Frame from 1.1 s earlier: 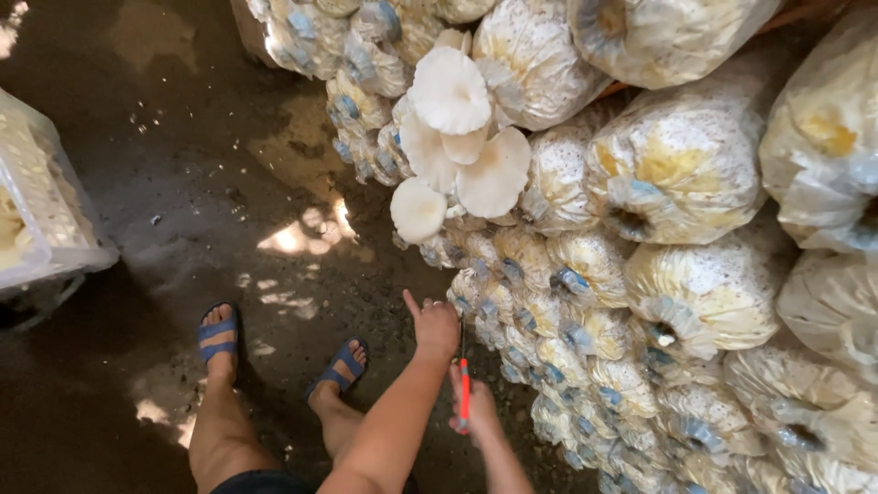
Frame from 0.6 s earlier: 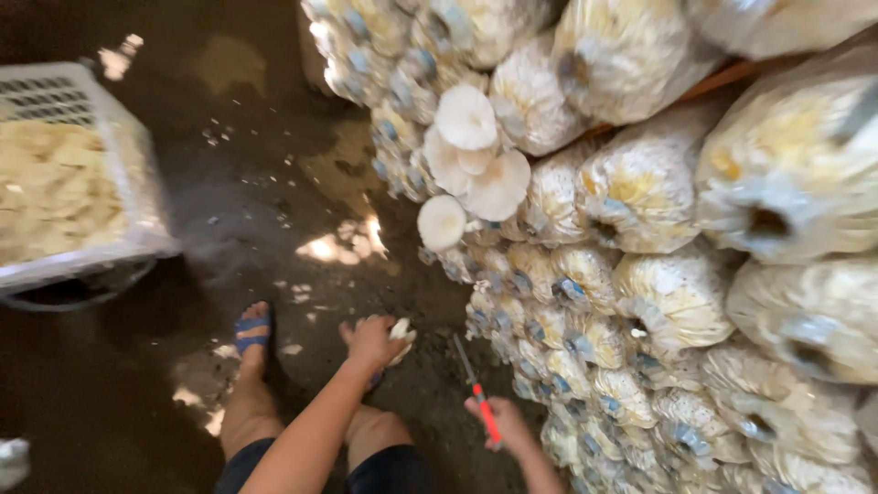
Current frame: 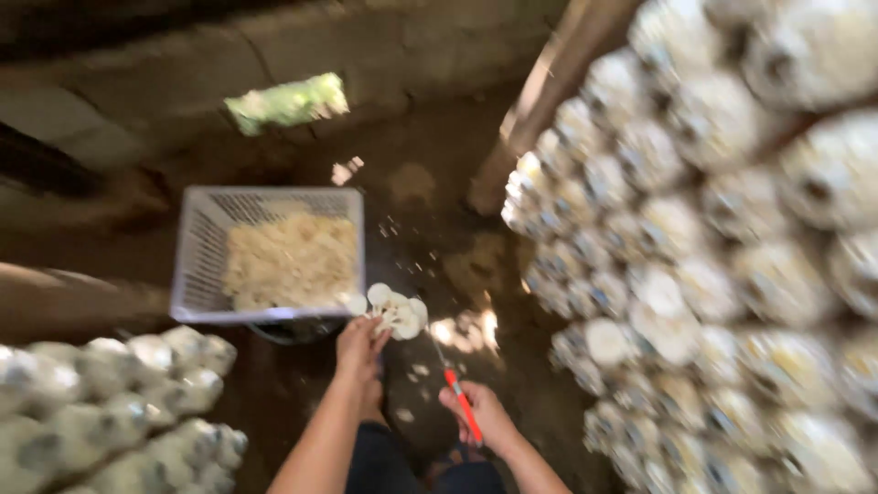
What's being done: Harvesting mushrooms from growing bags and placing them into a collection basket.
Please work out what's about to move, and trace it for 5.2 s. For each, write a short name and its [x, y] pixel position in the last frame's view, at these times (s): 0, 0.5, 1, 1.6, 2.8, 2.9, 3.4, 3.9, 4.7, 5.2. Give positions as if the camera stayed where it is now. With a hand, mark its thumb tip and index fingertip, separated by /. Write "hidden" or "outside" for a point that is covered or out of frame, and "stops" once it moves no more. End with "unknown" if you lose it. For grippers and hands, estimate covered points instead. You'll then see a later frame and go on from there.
red-handled scissors: [454, 384] [358, 286] [317, 264] [317, 292] [300, 287] [300, 288] [294, 295] [297, 293] [295, 286] [296, 286]
small white oyster mushroom cluster: [394, 312] [322, 247] [302, 261] [276, 272] [274, 270] [274, 269] [259, 268] [261, 268] [264, 259] [278, 269]
left hand: [381, 318]/[374, 322] [317, 252]/[308, 252] [301, 270]/[293, 265] [276, 280]/[262, 275] [276, 282]/[265, 273] [276, 280]/[264, 272] [257, 274]/[245, 271] [257, 277]/[246, 268] [257, 270]/[246, 260] [265, 278]/[256, 268]
right hand: [441, 393]/[456, 410] [340, 299]/[377, 307] [314, 279]/[338, 280] [300, 298]/[325, 310] [281, 292]/[312, 309] [282, 293]/[312, 309] [278, 292]/[305, 321] [276, 295]/[309, 316] [275, 290]/[304, 312] [275, 283]/[301, 310]

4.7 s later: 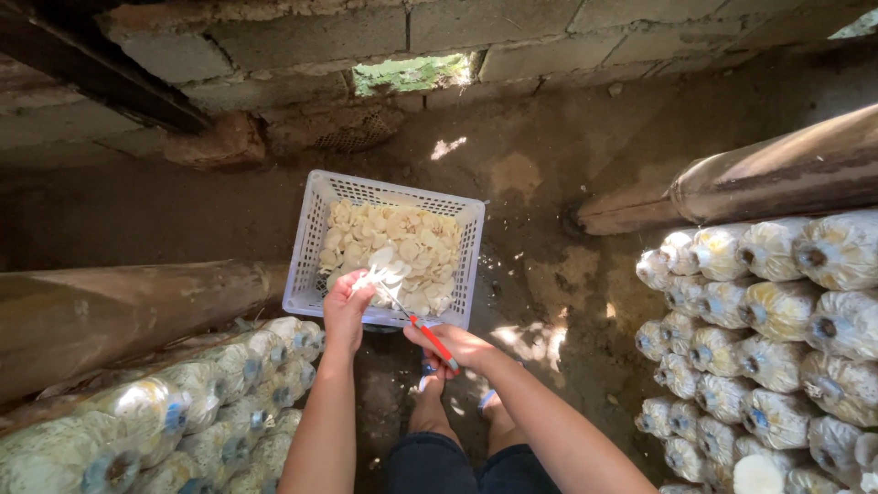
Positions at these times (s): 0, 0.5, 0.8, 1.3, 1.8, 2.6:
small white oyster mushroom cluster: [383, 273] [393, 285] [388, 282] [383, 278] [373, 277] [370, 299]
left hand: [375, 286]/[363, 270] [380, 293]/[371, 279] [382, 288]/[374, 275] [374, 284]/[365, 272] [368, 282]/[357, 276] [365, 296]/[365, 296]
right hand: [403, 331]/[425, 355] [405, 323]/[423, 352] [403, 321]/[423, 348] [404, 322]/[428, 342] [395, 321]/[403, 364] [407, 325]/[428, 357]

